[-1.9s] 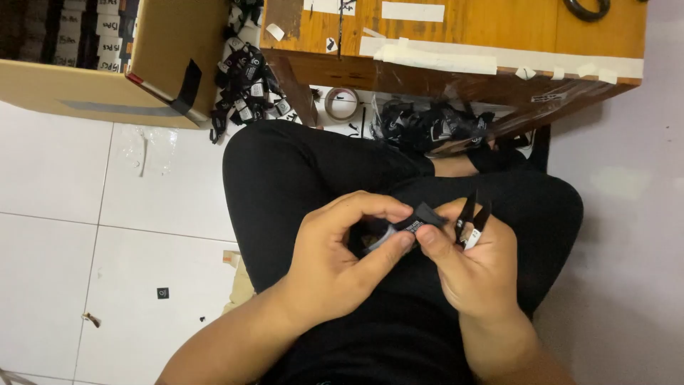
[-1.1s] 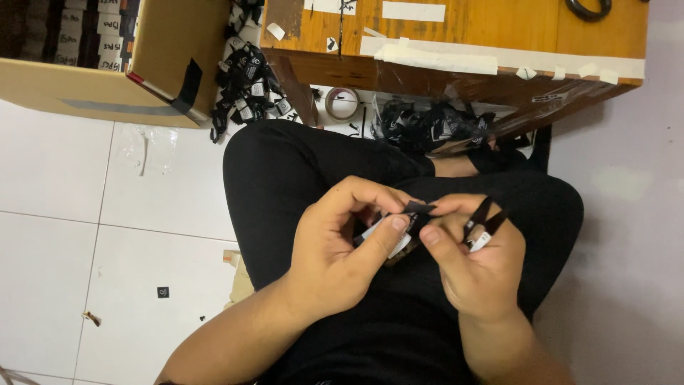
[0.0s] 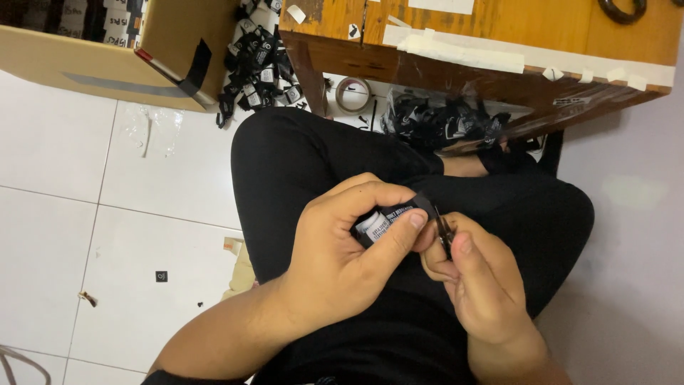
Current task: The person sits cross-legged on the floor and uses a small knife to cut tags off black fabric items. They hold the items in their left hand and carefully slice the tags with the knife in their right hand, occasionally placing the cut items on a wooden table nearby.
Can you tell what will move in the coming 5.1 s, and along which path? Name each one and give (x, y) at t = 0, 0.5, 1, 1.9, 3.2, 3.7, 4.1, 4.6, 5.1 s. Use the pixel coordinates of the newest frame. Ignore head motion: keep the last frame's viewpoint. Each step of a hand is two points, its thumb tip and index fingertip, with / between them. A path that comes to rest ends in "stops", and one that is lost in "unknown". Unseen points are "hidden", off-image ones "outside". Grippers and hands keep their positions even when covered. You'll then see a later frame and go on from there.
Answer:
black printed fabric label strip: (398, 214) (396, 214) (396, 216) (396, 216) (395, 219) (394, 221) (393, 228) stops
black thread snips with white label: (446, 236) (442, 234) (442, 233) (441, 231) (435, 228) stops
left hand: (420, 214)/(421, 207) (418, 210)/(423, 210) (420, 214)/(425, 214) (421, 212)/(426, 219) (420, 216)/(422, 219) (418, 218)/(422, 220) (419, 221)/(423, 228) stops
right hand: (462, 232)/(419, 255) (455, 233)/(420, 258) (453, 231)/(438, 268) (452, 231)/(434, 268) (449, 232)/(442, 274) (451, 232)/(433, 269) (445, 234)/(439, 272) (446, 232)/(439, 271) (445, 234)/(432, 269)

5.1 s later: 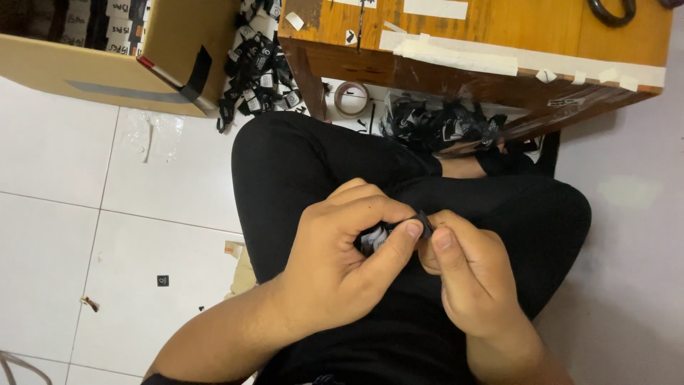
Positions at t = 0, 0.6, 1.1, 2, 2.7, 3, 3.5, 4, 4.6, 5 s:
black printed fabric label strip: (391, 229) (392, 228) (393, 230) (385, 214) (434, 225) (421, 231) (420, 228) (419, 227) (410, 224) (399, 221)
black thread snips with white label: (430, 230) (434, 229) (431, 232) (469, 205) (490, 230) (486, 239) (493, 235) (494, 232) (491, 235) (481, 237)
left hand: (418, 224)/(422, 230) (420, 224)/(421, 233) (422, 227)/(424, 240) (405, 209)/(410, 216) (432, 281)/(442, 285) (428, 253)/(401, 254) (424, 239)/(422, 226) (418, 242)/(426, 228) (417, 231)/(420, 231) (423, 223)/(417, 229)
right hand: (441, 233)/(429, 268) (448, 231)/(436, 269) (444, 232)/(437, 270) (454, 209)/(430, 213) (441, 232)/(439, 226) (433, 240)/(439, 230) (440, 236)/(440, 230) (441, 229)/(435, 226) (437, 234)/(439, 223) (433, 235)/(433, 230)

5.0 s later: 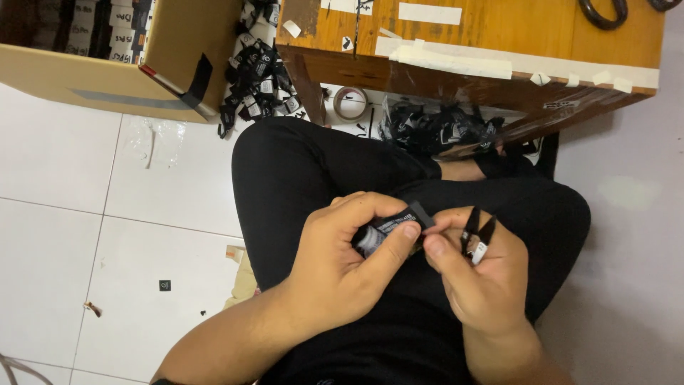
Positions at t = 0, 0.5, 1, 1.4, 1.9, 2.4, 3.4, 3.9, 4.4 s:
black printed fabric label strip: (394, 224) (384, 225) (376, 220) stops
black thread snips with white label: (477, 238) (434, 242) (425, 235) (422, 233) (422, 232) (426, 239) (424, 235) stops
left hand: (417, 225)/(412, 231) (410, 223)/(411, 222) (402, 216)/(407, 235) stops
right hand: (429, 237)/(429, 232) (449, 237)/(439, 280) (439, 235)/(435, 277) (437, 233)/(434, 278) (434, 233)/(425, 273) (438, 233)/(437, 278) (436, 234)/(438, 278) (433, 234)/(426, 274) (435, 235)/(435, 276)

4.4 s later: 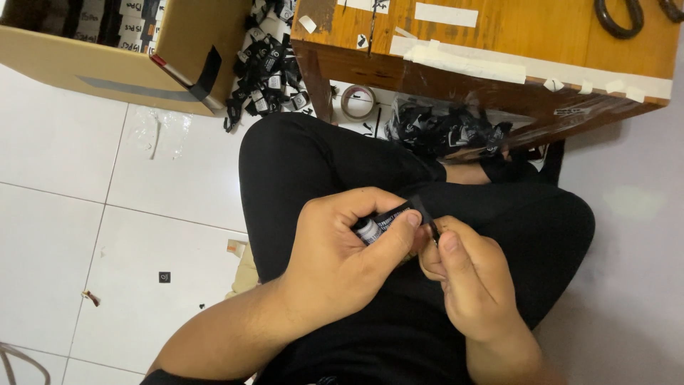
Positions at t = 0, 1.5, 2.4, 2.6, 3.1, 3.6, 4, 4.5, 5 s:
black printed fabric label strip: (388, 219) (397, 230) (398, 232) (398, 233) (398, 239) (395, 220) (403, 233) (406, 239) (410, 248)
black thread snips with white label: (434, 232) (437, 235) (437, 233) (436, 233) (439, 234) (452, 243) (447, 234) (445, 239) (464, 234)
left hand: (416, 216)/(418, 235) (424, 222)/(431, 235) (423, 225)/(431, 242) (425, 227)/(433, 240) (426, 234)/(430, 246) (380, 214)/(411, 212) (407, 247)/(426, 247) (395, 262)/(421, 222) (402, 276)/(423, 233)
right hand: (448, 235)/(445, 276) (448, 233)/(426, 266) (449, 234)/(430, 270) (448, 234)/(426, 267) (453, 237)/(440, 274) (393, 281)/(422, 206) (400, 252)/(420, 211) (398, 268)/(417, 219) (427, 233)/(429, 221)

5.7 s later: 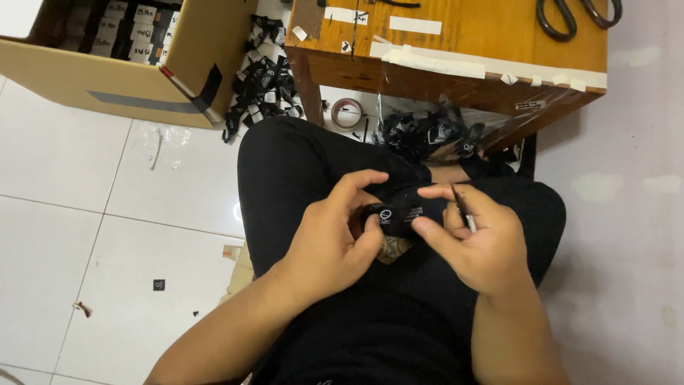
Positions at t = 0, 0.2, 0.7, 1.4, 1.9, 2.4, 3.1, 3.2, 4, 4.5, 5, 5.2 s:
black printed fabric label strip: (394, 215) (397, 221) (399, 225) (400, 222) (401, 205) (396, 201) (390, 201) (388, 199) (397, 204) (396, 208) (388, 202) (392, 194)
black thread snips with white label: (464, 210) (456, 212) (487, 201) (458, 212) (464, 204) (465, 206) (467, 217) (465, 217) (450, 202) (449, 194) (445, 191) (442, 192)
left hand: (372, 222)/(384, 178) (381, 229)/(394, 181) (376, 228)/(389, 180) (371, 210)/(394, 219) (385, 211)/(388, 193) (378, 199)/(381, 196) (370, 193)/(373, 195) (366, 189)/(369, 191) (382, 204)/(391, 185) (385, 214)/(397, 204) (384, 211)/(382, 204) (387, 215)/(391, 194)
right hand: (420, 219)/(426, 194) (410, 226)/(412, 204) (438, 199)/(443, 189) (415, 215)/(415, 206) (419, 197)/(419, 192) (421, 197)/(421, 193) (421, 203)/(424, 198) (420, 202)/(421, 197) (408, 199)/(407, 197) (408, 199)/(404, 195) stops

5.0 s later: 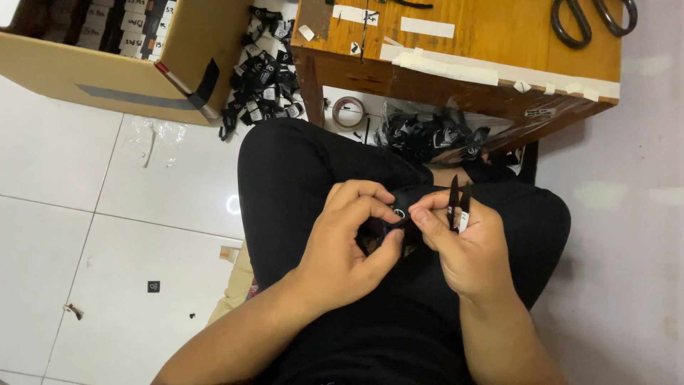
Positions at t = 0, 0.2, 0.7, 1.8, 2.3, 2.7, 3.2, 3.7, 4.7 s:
black printed fabric label strip: (401, 217) (406, 209) (401, 221) (400, 234) (401, 238) (400, 238) (400, 238) (401, 238) (395, 238)
left hand: (398, 229)/(396, 221) (402, 234)/(408, 213) (406, 226)/(413, 221) (397, 243)/(410, 210) (398, 248)/(414, 216) (396, 247)/(415, 215) (398, 250)/(418, 217) (399, 249)/(422, 216) (391, 248)/(416, 213)
right hand: (417, 214)/(413, 208) (416, 213)/(413, 209) (417, 208)/(413, 201) (432, 244)/(414, 244) (431, 242)/(414, 256) (431, 243)/(414, 254) (431, 241)/(414, 257) (432, 241)/(420, 261) (427, 240)/(412, 262)

